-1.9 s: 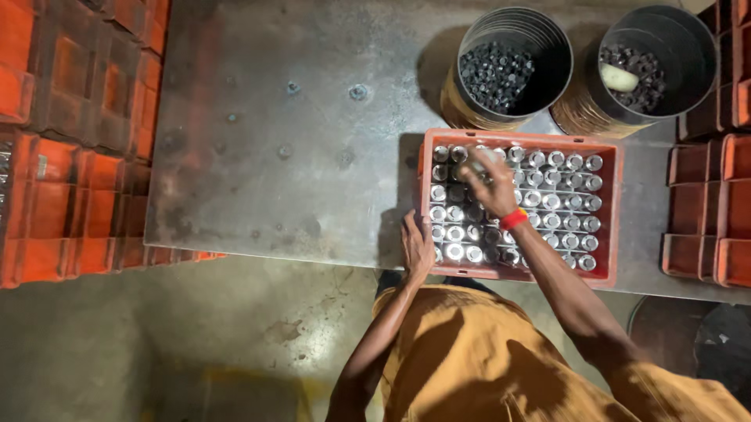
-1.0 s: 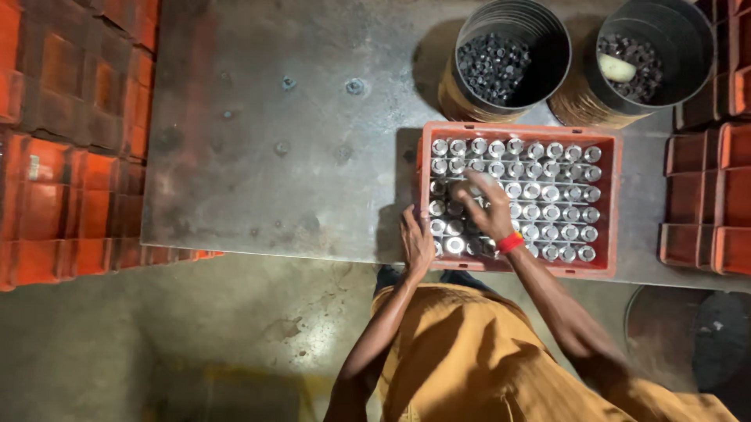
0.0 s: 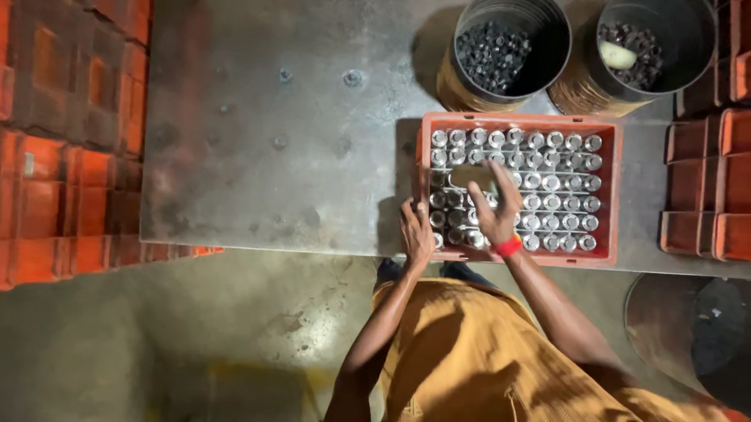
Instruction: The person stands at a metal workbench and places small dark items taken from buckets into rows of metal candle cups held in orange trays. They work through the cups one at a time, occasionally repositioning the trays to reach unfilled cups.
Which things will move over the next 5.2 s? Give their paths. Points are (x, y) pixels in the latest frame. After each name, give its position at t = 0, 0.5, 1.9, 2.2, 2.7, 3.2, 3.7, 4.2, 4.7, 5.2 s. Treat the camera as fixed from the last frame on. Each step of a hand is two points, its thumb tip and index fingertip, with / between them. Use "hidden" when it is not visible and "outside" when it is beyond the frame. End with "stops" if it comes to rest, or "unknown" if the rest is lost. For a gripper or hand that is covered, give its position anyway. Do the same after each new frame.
pale cylindrical tapping tool: (475, 177) (477, 220) (490, 218) (499, 248) (523, 226) (534, 215) (510, 177) (569, 231) (598, 214) (534, 145)
left hand: (421, 204)/(413, 198) (411, 204)/(407, 204) (410, 204)/(406, 204) (408, 205)/(403, 204) (405, 206)/(401, 207) (404, 206)/(398, 205) (400, 206)/(394, 203) (396, 208)/(386, 203) (383, 208)/(369, 203) (388, 204)/(371, 201)
right hand: (464, 190)/(478, 172) (465, 229)/(470, 210) (476, 229)/(484, 206) (486, 259)/(490, 241) (514, 238)/(529, 223) (522, 222)/(536, 206) (498, 187)/(510, 165) (576, 232)/(604, 212) (598, 223)/(620, 205) (533, 158)/(548, 138)

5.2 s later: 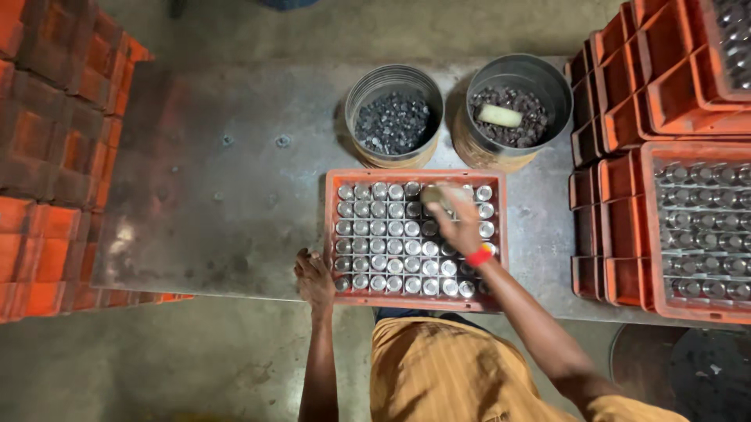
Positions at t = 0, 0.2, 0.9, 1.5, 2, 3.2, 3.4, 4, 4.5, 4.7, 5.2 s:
orange tray of metal cups: (415, 239) (415, 239) (415, 239) (410, 234) (407, 237) (453, 277) (502, 274) outside outside stops
pale cylindrical tapping tool: (444, 195) (429, 197) (404, 134) stops
left hand: (315, 251)/(305, 248) (333, 241)/(318, 238) (343, 218)/(335, 235) (355, 252)/(349, 206) (356, 221)/(338, 200) (391, 219)/(384, 204) (401, 214)/(399, 198) (643, 217)/(604, 191) (628, 209)/(615, 211) (477, 227)/(484, 234) (398, 267)/(399, 272)
right hand: (435, 207)/(443, 188) (420, 198)/(430, 172) (399, 149)/(399, 134) (483, 215)/(492, 224) (481, 213)/(481, 226) (502, 276)/(506, 281) (598, 260)/(605, 274) outside outside (558, 297)/(568, 286) (587, 264)/(599, 257)

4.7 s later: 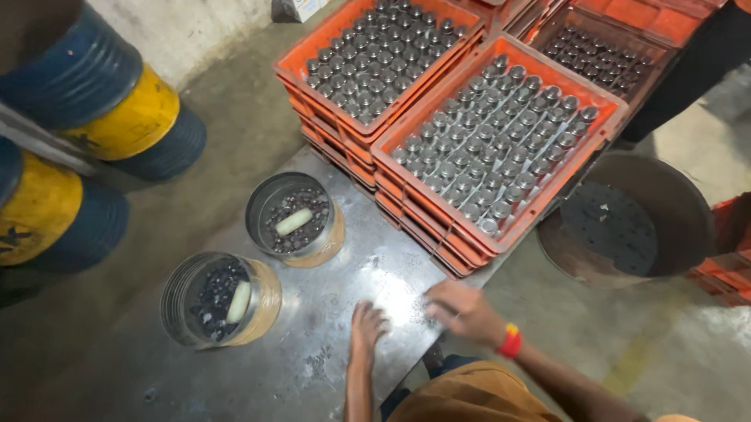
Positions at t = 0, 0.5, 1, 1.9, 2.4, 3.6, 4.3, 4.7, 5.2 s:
orange tray of metal cups: hidden hidden hidden outside outside outside outside outside (287, 408)
left hand: (359, 300)/(373, 296) (344, 383)/(352, 382) outside outside outside outside outside outside outside
right hand: (428, 313)/(425, 299) (424, 271)/(423, 261) outside/(378, 409) outside outside outside outside (324, 352)/(350, 351) (309, 344)/(330, 326)

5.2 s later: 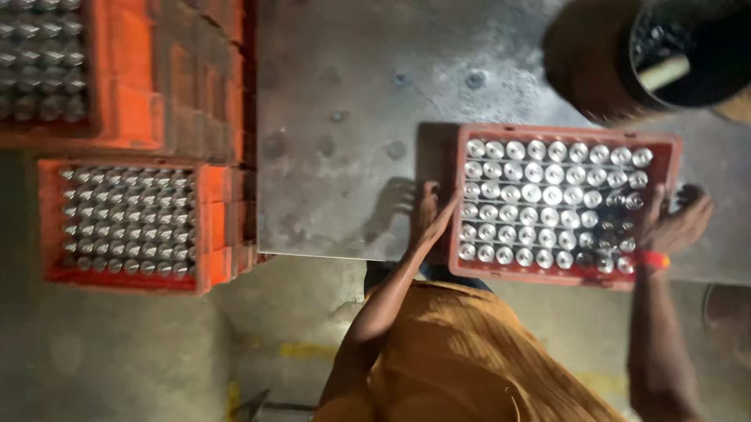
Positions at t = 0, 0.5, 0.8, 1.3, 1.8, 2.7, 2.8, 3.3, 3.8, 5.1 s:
orange tray of metal cups: (559, 205) (554, 198) (554, 198) (554, 198) (554, 198) (554, 198) (554, 198) (554, 198) (532, 201) (562, 213)
orange tray of metal cups: (124, 223) (124, 223) (124, 223) (186, 220) (313, 226) (358, 184) (355, 182) (353, 192) stops
left hand: (459, 188)/(433, 181) (213, 273)/(210, 274) (193, 311)/(203, 308) (161, 270)/(159, 276) (246, 243)/(236, 242) (285, 188)/(279, 183) (282, 188)/(258, 178) (410, 237)/(408, 223) (457, 234)/(450, 226) (520, 275)/(515, 282)
right hand: (658, 182)/(687, 187) (305, 237)/(305, 225) (232, 212)/(245, 209) (252, 238)/(258, 240) (390, 218)/(400, 209) (404, 248)/(413, 221) (408, 248)/(415, 226) (525, 265)/(539, 258) (624, 189)/(638, 186) (642, 199)/(637, 199)

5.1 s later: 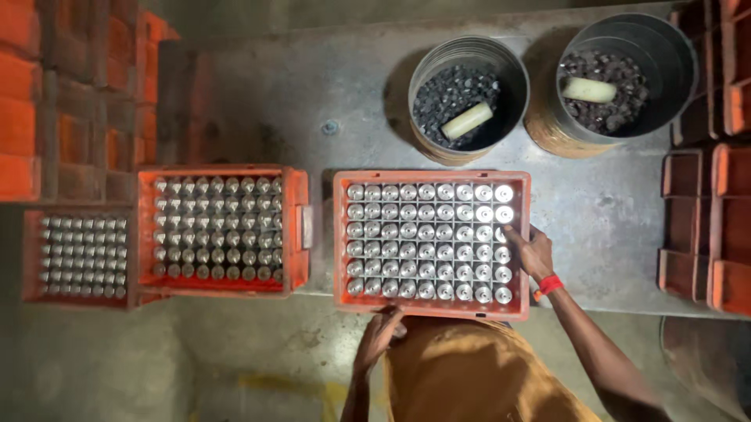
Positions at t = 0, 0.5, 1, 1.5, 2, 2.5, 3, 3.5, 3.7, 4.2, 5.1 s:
handful of small black pieces: hidden hidden hidden hidden hidden hidden (458, 135) (468, 173) (408, 248) (388, 278) (375, 282)
left hand: (401, 303)/(403, 310) (368, 217)/(347, 215) (366, 209)/(345, 208) (347, 208)/(330, 208) (346, 208)/(329, 208) (343, 206)/(329, 206) (339, 208)/(327, 208) (356, 224)/(358, 220) (402, 237)/(425, 232) (378, 264)/(389, 262) (370, 271)/(372, 263)
right hand: (506, 227)/(512, 228) (534, 222)/(553, 222) (485, 139)/(491, 134) (433, 157)/(416, 134) (439, 114)/(459, 106) (435, 143)/(432, 123) (432, 135)/(437, 126) (472, 139)/(462, 151) (403, 236)/(404, 237) (384, 256)/(383, 249) (380, 281)/(378, 263)

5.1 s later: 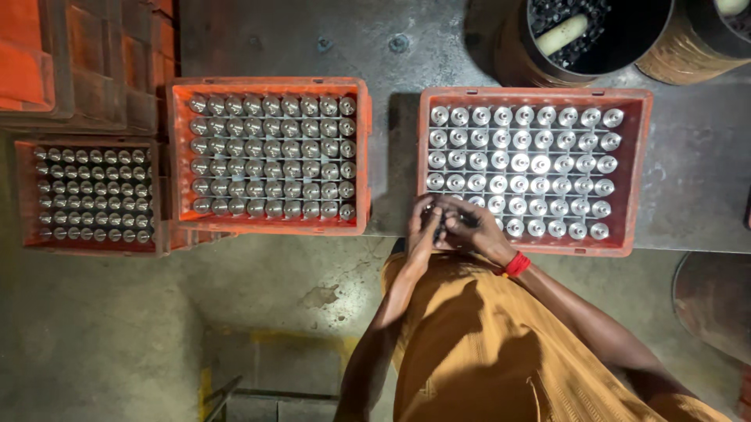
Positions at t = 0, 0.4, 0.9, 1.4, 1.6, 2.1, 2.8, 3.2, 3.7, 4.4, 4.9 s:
handful of small black pieces: (441, 223) (422, 227) (457, 230) (444, 229) (462, 227) (454, 225) (471, 226) (492, 225) (481, 228) (495, 227) (522, 220)
left hand: (436, 212)/(436, 204) (413, 209)/(427, 208) (457, 214)/(461, 206) (441, 210)/(444, 209) (462, 212)/(466, 204) (451, 206)/(459, 210) (469, 203)/(480, 208) (492, 210)/(496, 205) (486, 206)/(491, 208) (493, 209)/(503, 208) (526, 211)/(519, 206)
right hand: (449, 221)/(445, 203) (455, 226)/(453, 220) (463, 217)/(456, 212) (468, 221)/(470, 221) (477, 213)/(470, 209) (485, 227)/(488, 224) (504, 230)/(505, 226) (511, 217)/(504, 206) (518, 228)/(520, 224) (538, 231)/(538, 227) (542, 226)/(535, 215)

